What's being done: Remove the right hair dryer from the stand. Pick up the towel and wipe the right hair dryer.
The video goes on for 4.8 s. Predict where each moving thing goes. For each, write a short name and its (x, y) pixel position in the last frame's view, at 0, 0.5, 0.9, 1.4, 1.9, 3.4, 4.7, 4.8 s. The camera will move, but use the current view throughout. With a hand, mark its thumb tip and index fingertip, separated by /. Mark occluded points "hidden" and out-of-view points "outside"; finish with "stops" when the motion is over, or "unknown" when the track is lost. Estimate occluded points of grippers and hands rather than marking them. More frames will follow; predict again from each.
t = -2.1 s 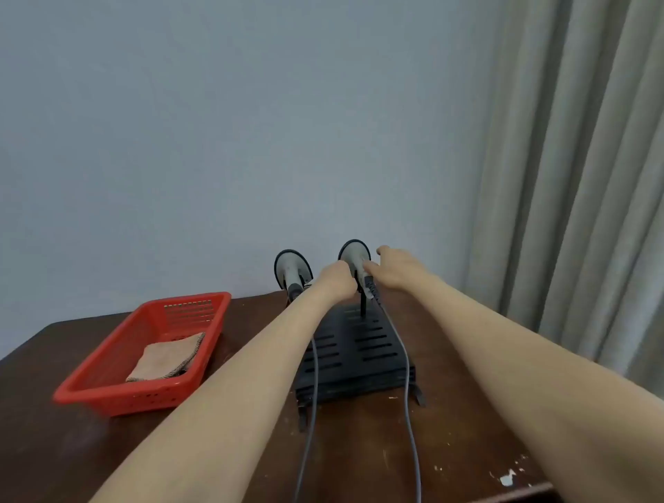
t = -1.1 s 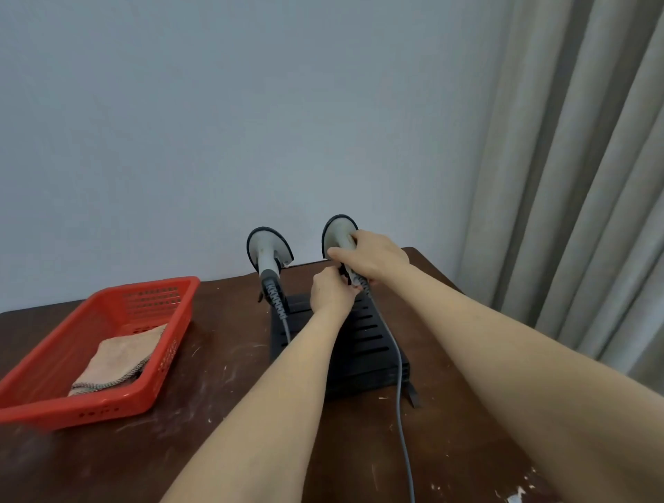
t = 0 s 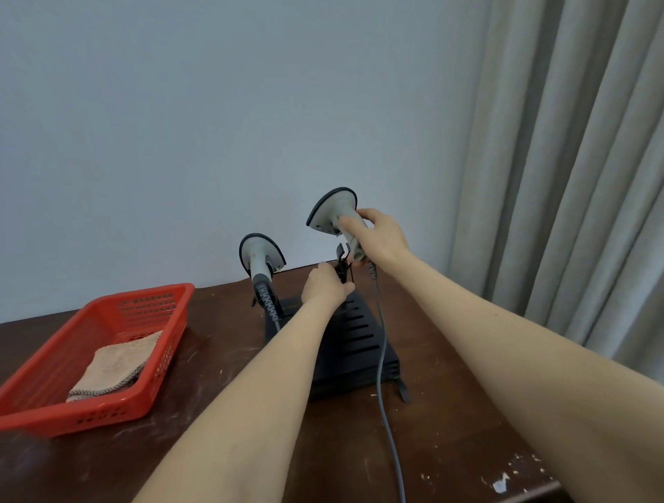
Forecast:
gray corded handheld barcode scanner (hair dryer): (343, 218) (345, 226) (341, 238) (357, 275) (343, 292) (339, 290) (319, 285) (318, 285)
left hand: (350, 284)/(330, 277) (330, 233)/(331, 255) (329, 244)/(339, 254) (343, 274)/(350, 283) (265, 276)/(271, 274) (206, 253)/(249, 265) (177, 248)/(257, 267) (176, 247)/(257, 267)
right hand: (339, 215)/(349, 212) (361, 228)/(353, 229) (356, 268)/(347, 259) (346, 254)/(335, 288) (334, 268)/(318, 305) (322, 277)/(317, 305) (289, 283)/(300, 308) (289, 284)/(302, 309)

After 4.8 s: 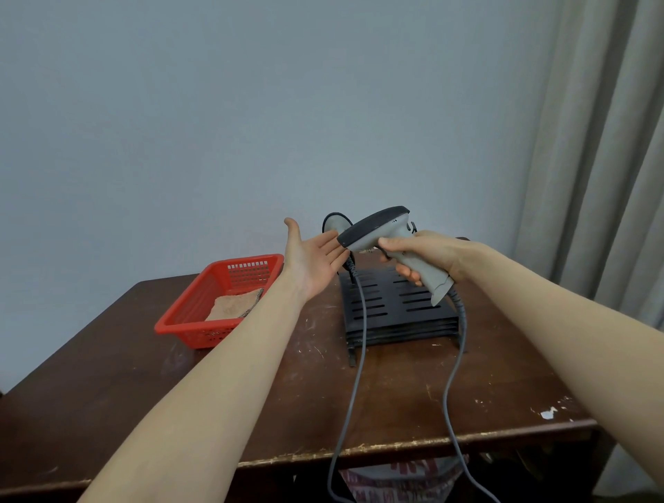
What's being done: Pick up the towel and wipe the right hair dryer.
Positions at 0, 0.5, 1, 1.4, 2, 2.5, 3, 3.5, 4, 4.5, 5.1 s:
gray corded handheld barcode scanner (hair dryer): (395, 242) (391, 240) (356, 229) (315, 236) (330, 234) (391, 221) (462, 240) (471, 254) (467, 230) (466, 235) (473, 258)
beige towel with checkered trim: (233, 306) (233, 306) (243, 306) (250, 305) (254, 301) (308, 253) (424, 270) (466, 272) (466, 297) (460, 295) (451, 293)
left hand: (290, 214)/(342, 235) (289, 207)/(340, 229) (297, 221)/(306, 233) (250, 287)/(250, 285) (254, 272)/(244, 277) (275, 168)/(274, 176) (431, 201)/(440, 188) (468, 217)/(483, 235) (480, 252)/(487, 249) (484, 245)/(485, 233) (468, 236)/(477, 222)
right hand: (374, 239)/(381, 263) (368, 235)/(373, 259) (335, 215)/(341, 237) (292, 227)/(304, 244) (310, 225)/(320, 242) (376, 204)/(376, 225) (471, 207)/(438, 239) (475, 224)/(457, 233) (481, 239)/(472, 242) (479, 239)/(468, 237) (492, 228)/(457, 241)

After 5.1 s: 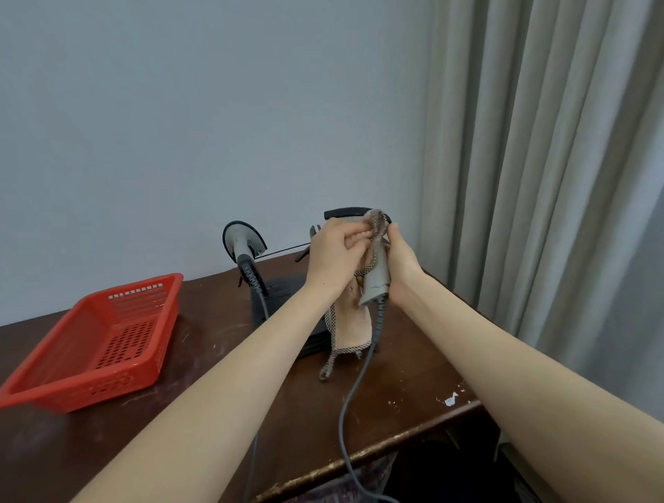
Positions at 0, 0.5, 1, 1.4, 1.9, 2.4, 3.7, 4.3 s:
gray corded handheld barcode scanner (hair dryer): (376, 257) (377, 246) (367, 235) (365, 234) (373, 246) (373, 243) (364, 248) (370, 253)
beige towel with checkered trim: (351, 301) (356, 304) (362, 309) (353, 285) (343, 286) (354, 284) (335, 287) (348, 296)
left hand: (365, 237)/(373, 223) (362, 242)/(376, 235) (370, 258)/(383, 265) (341, 220)/(348, 216) (373, 217)/(378, 204) (366, 214)/(374, 205) (359, 217)/(372, 200) (364, 232)/(383, 217)
right hand: (389, 226)/(359, 242) (384, 234)/(368, 242) (382, 232)/(366, 247) (360, 219)/(348, 235) (367, 215)/(351, 226) (370, 211)/(357, 220) (361, 212)/(348, 224) (365, 219)/(353, 229)

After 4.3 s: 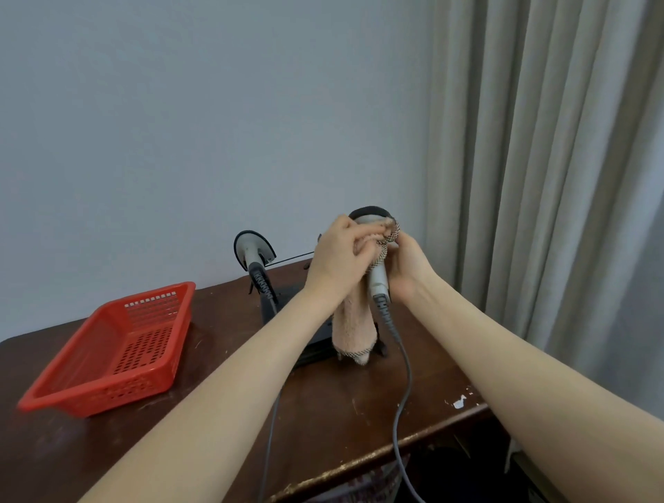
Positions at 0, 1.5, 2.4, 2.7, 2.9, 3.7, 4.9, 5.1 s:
gray corded handheld barcode scanner (hair dryer): (377, 259) (356, 230) (386, 237) (383, 239) (382, 245) (387, 239) (382, 252) (384, 248)
beige towel with checkered trim: (356, 301) (368, 318) (380, 267) (371, 310) (359, 296) (370, 314) (368, 330) (356, 330)
left hand: (370, 239)/(388, 225) (356, 246)/(356, 239) (374, 249)/(386, 228) (388, 275)/(397, 274) (379, 239)/(382, 225) (392, 273)/(400, 271) (378, 297)/(401, 301) (361, 270)/(384, 264)
right hand: (372, 226)/(360, 236) (370, 211)/(358, 226) (395, 196)/(377, 217) (394, 202)/(351, 237) (391, 200)/(369, 221) (397, 209)/(371, 244) (390, 219)/(352, 254) (394, 212)/(359, 245)

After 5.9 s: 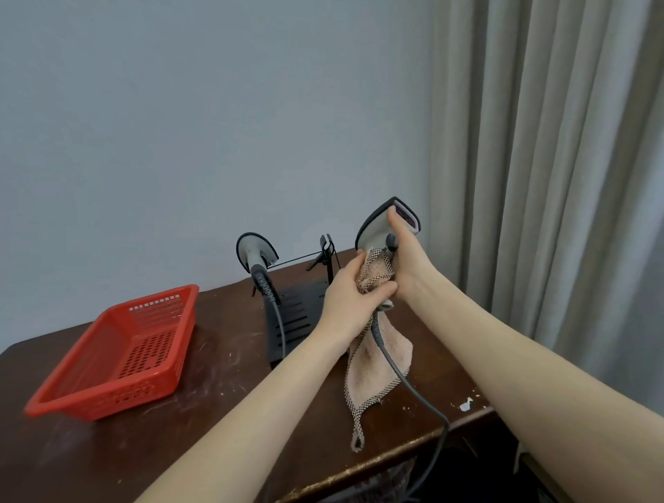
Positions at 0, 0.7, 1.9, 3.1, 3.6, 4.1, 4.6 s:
gray corded handheld barcode scanner (hair dryer): (382, 239) (377, 234) (364, 234) (371, 242) (366, 243) (371, 246) (374, 257)
beige towel with checkered trim: (375, 342) (376, 341) (360, 300) (353, 312) (351, 306) (344, 297) (317, 304)
left hand: (398, 282)/(374, 249) (360, 266)/(361, 280) (362, 264)/(379, 246) (351, 255)/(351, 242) (334, 261)/(344, 255) (329, 243)/(350, 257) (299, 252)/(273, 226)
right hand: (384, 208)/(365, 235) (382, 225)/(360, 249) (369, 237)/(359, 238) (366, 223)/(337, 249) (373, 220)/(347, 257) (383, 229)/(348, 257) (392, 235)/(361, 260)

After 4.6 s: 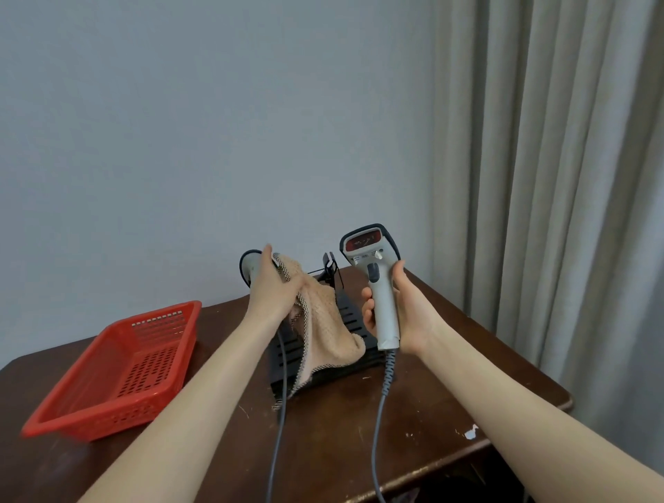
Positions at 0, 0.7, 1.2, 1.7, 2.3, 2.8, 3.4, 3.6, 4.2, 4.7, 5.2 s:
gray corded handheld barcode scanner (hair dryer): (378, 277) (367, 284) (369, 285) (371, 283) (374, 283) (380, 284) (388, 281) (385, 281) (388, 280) (394, 281) (403, 278)
beige towel with checkered trim: (320, 324) (334, 290) (342, 297) (340, 303) (339, 311) (341, 309) (354, 309) (351, 310) (365, 306) (368, 309) (371, 314)
left hand: (302, 272)/(277, 245) (333, 228)/(330, 231) (357, 251)/(370, 233) (361, 243)/(364, 224) (352, 246)/(354, 230) (344, 255)/(354, 235) (346, 252)/(362, 220) (348, 247)/(359, 227) (368, 246)/(378, 211) (373, 250)/(379, 206) (369, 253)/(378, 220)
right hand: (396, 256)/(365, 281) (379, 262)/(350, 292) (378, 264)/(354, 301) (380, 260)/(352, 296) (382, 262)/(360, 298) (389, 263)/(364, 297) (398, 261)/(373, 293) (395, 261)/(366, 293) (397, 258)/(375, 293) (401, 259)/(381, 298) (412, 258)/(391, 294)

